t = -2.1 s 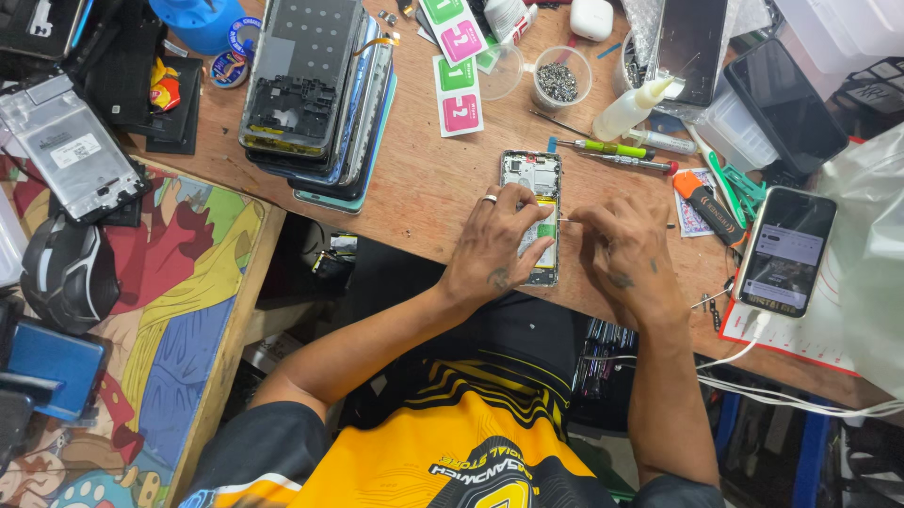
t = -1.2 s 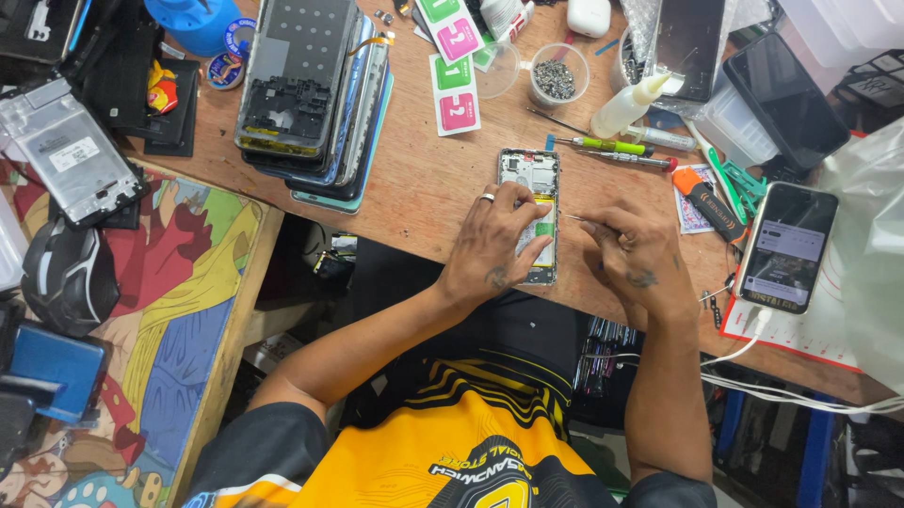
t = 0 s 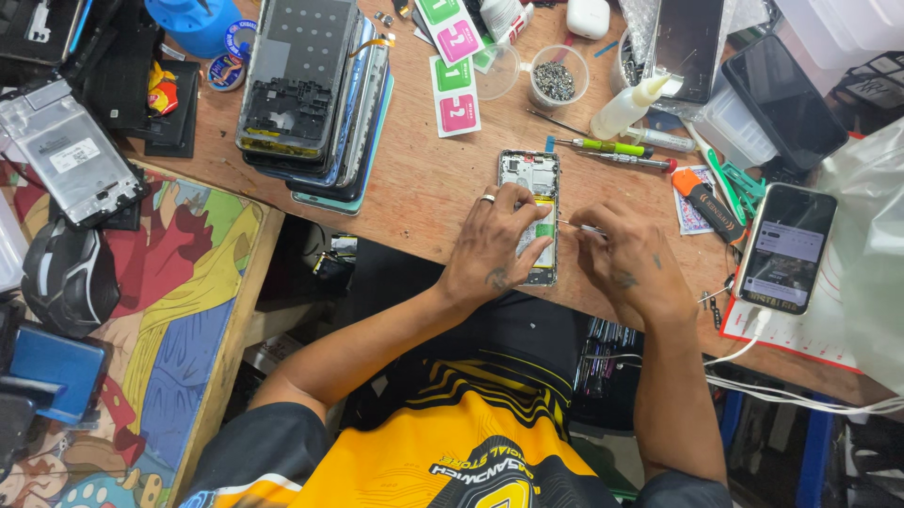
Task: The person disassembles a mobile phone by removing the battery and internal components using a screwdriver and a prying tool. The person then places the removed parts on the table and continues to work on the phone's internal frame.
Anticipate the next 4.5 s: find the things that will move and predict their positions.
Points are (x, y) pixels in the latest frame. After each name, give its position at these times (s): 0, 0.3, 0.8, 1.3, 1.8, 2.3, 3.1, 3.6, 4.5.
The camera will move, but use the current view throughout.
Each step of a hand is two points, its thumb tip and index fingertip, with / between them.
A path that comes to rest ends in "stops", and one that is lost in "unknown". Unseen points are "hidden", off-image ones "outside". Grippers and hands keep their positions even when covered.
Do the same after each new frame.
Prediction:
metal tweezers: (593, 231) (590, 230) (594, 234) (579, 230) (564, 214) (591, 218) (582, 257) stops
right hand: (583, 235)/(577, 222) (584, 232)/(576, 221) (583, 229)/(582, 218) (558, 224)/(565, 222) (558, 225)/(572, 217) (575, 213)/(583, 210) (565, 247)/(564, 230) stops

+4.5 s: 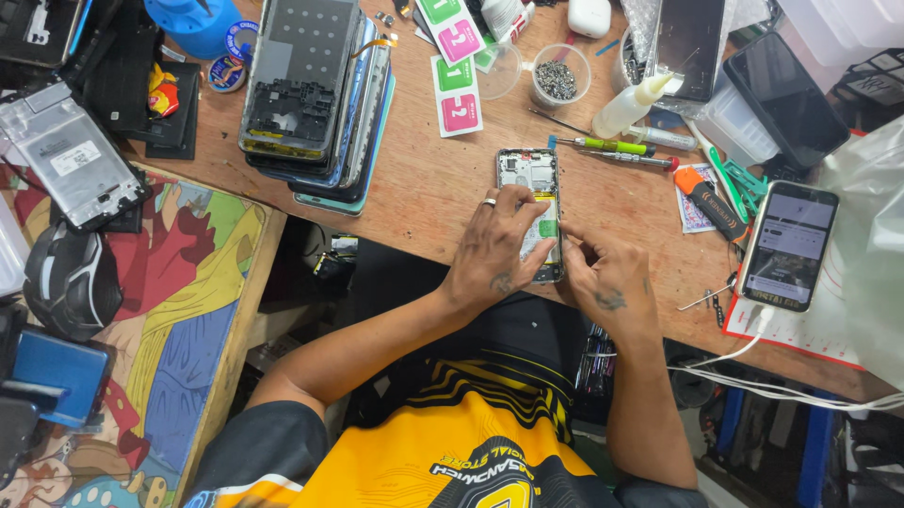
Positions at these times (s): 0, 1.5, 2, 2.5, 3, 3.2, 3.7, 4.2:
metal tweezers: (585, 251) (579, 250) (587, 250) (582, 237) (588, 232) (586, 217) (595, 226) (603, 220)
right hand: (568, 244)/(566, 224) (563, 234)/(565, 214) (570, 240)/(569, 220) (568, 233)/(561, 212) (570, 226)/(569, 211) (579, 215)/(579, 207) (578, 229)/(589, 208) (587, 217)/(592, 210)

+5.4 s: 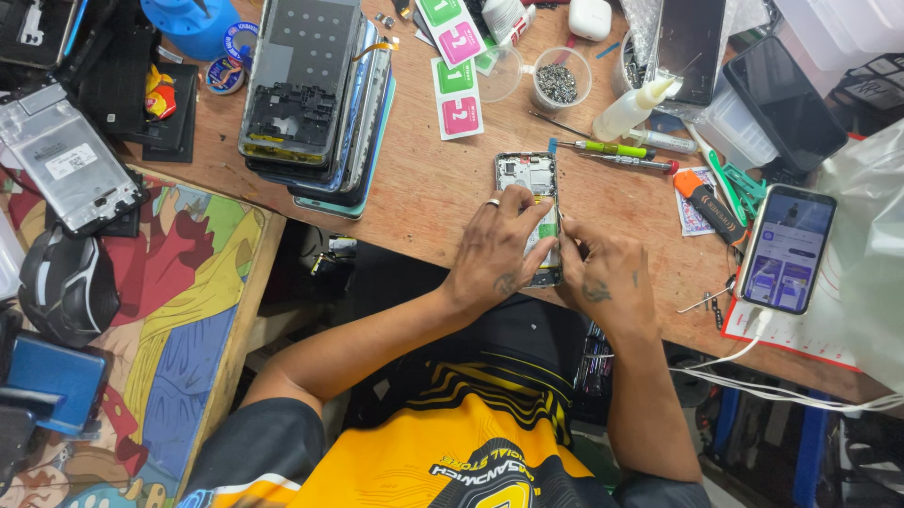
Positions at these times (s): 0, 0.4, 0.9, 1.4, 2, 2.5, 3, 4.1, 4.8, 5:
metal tweezers: (581, 247) (579, 240) (585, 236) (593, 223) (605, 214) (622, 218) (584, 244) (580, 265) (592, 245) (584, 241)
left hand: (551, 244)/(549, 199) (550, 247)/(549, 204) (549, 246)/(549, 203) (550, 247)/(552, 204) (550, 248)/(549, 206) (551, 250)/(548, 202) (553, 249)/(548, 202) (540, 233)/(524, 236) (524, 232)/(536, 207) (550, 240)/(549, 200)
right hand: (561, 236)/(563, 225) (561, 230)/(560, 225) (571, 223)/(572, 212) (575, 221)/(579, 213) (589, 208)/(592, 201) (616, 221)/(619, 198) (565, 232)/(567, 214) (550, 260)/(550, 243) (573, 233)/(575, 214) (567, 228)/(567, 208)

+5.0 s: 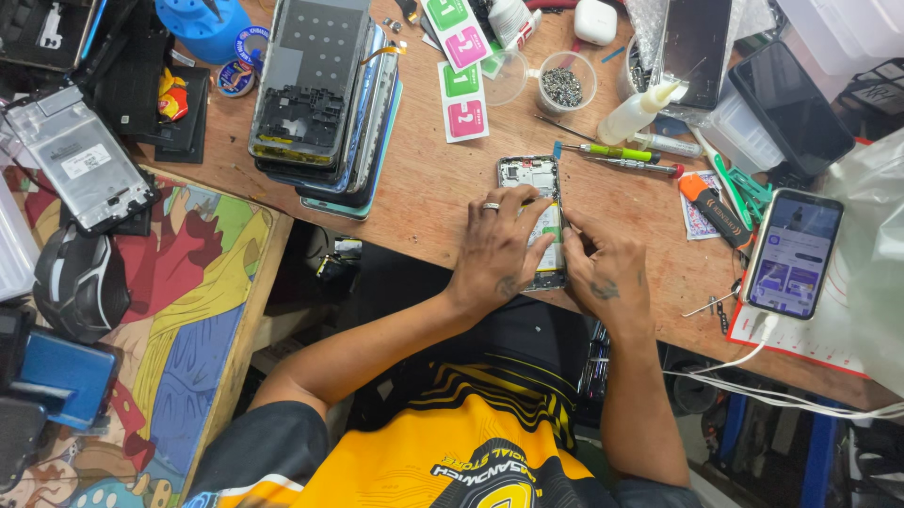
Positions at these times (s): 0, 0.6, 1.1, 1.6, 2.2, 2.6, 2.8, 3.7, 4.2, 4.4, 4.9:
metal tweezers: (585, 241) (581, 232) (584, 230) (586, 232) (613, 235) (590, 243) (593, 240) (585, 239) (583, 237) (598, 232) (590, 202)
left hand: (551, 241)/(550, 200) (550, 246)/(551, 203) (547, 244)/(551, 184) (548, 244)/(548, 198) (506, 225)/(508, 176) (512, 224)/(493, 174) (526, 208)/(531, 193) (523, 206)/(528, 190) (527, 207)/(530, 187) (523, 206)/(527, 184) (515, 203)/(520, 184)
right hand: (568, 228)/(568, 209) (566, 220)/(565, 206) (565, 216)/(566, 200) (567, 215)/(572, 200) (594, 221)/(602, 204) (554, 242)/(562, 222) (553, 242)/(562, 231) (548, 243)/(561, 230) (561, 230)/(568, 222) (577, 227)/(578, 216) (558, 241)/(564, 223)

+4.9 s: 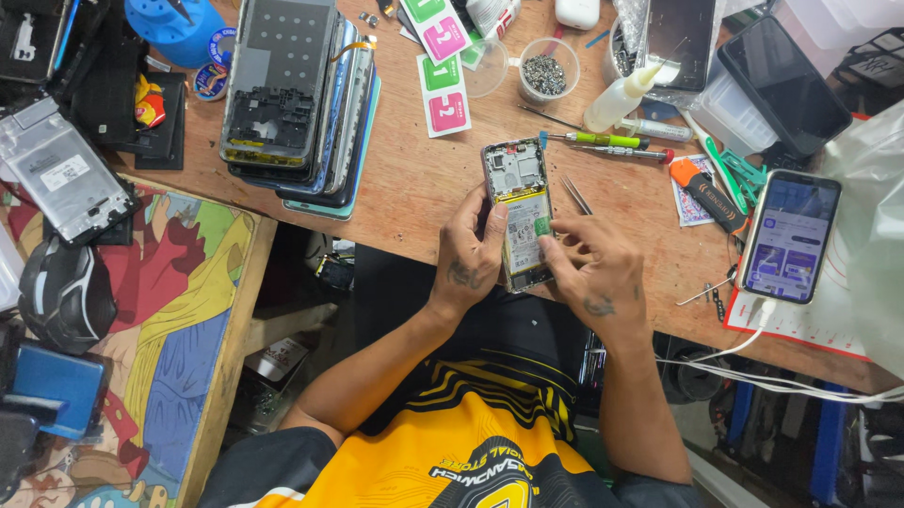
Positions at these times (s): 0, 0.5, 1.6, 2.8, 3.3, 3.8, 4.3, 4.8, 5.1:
left hand: (503, 205)/(508, 185) (499, 204)/(507, 183) (495, 199)/(508, 189) (504, 207)/(500, 187) (502, 207)/(499, 183) (496, 208)/(496, 182) (496, 212)/(491, 188) (518, 215)/(512, 201) (518, 212)/(512, 199)
right hand: (548, 242)/(555, 224) (537, 244)/(544, 225) (530, 240)/(542, 229) (531, 252)/(537, 247) (542, 239)/(550, 235) (520, 260)/(539, 224) (561, 224)/(560, 229) (569, 217)/(563, 212) (522, 249)/(550, 213)

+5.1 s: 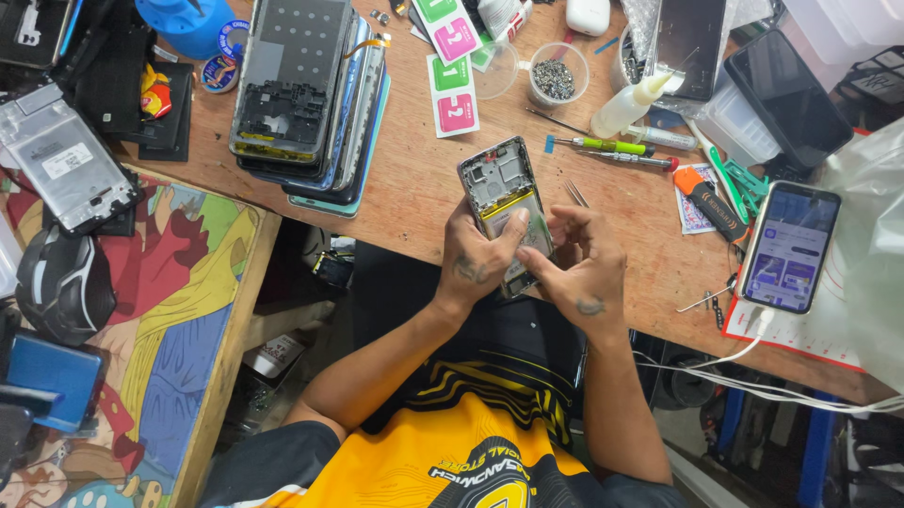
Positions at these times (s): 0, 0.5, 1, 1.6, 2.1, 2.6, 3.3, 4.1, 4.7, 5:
opened phone with exposed battery: (508, 217) (513, 221) (511, 223) (492, 217) (488, 215) (492, 216) (487, 216) (493, 216) stops
metal tweezers: (578, 196) (578, 196) (578, 196) (578, 196) (578, 196) (598, 221) stops
green battery pull tab: (545, 226) (551, 226) (553, 218) (597, 202) (585, 208) (574, 214) stops
orange and black utility knife: (709, 203) (709, 203) (709, 203) (709, 203) (709, 203) (709, 203) (709, 203) (715, 228) (591, 248) (589, 246)
left hand: (523, 212)/(518, 198) (519, 219)/(542, 202) (515, 215)/(538, 208) (484, 199)/(520, 189) (475, 194)/(516, 189) (475, 194)/(519, 189) (467, 191)/(515, 190) (466, 188)/(520, 190) (468, 188)/(518, 198) (472, 190)/(526, 201)
right hand: (527, 249)/(556, 214) (558, 226)/(550, 223) (561, 222)/(556, 226) (589, 232)/(580, 210) (575, 231)/(575, 209) (594, 231)/(596, 220) (640, 219)/(653, 200) (690, 207)/(723, 217) (580, 240)/(587, 225) (578, 238)/(583, 221)

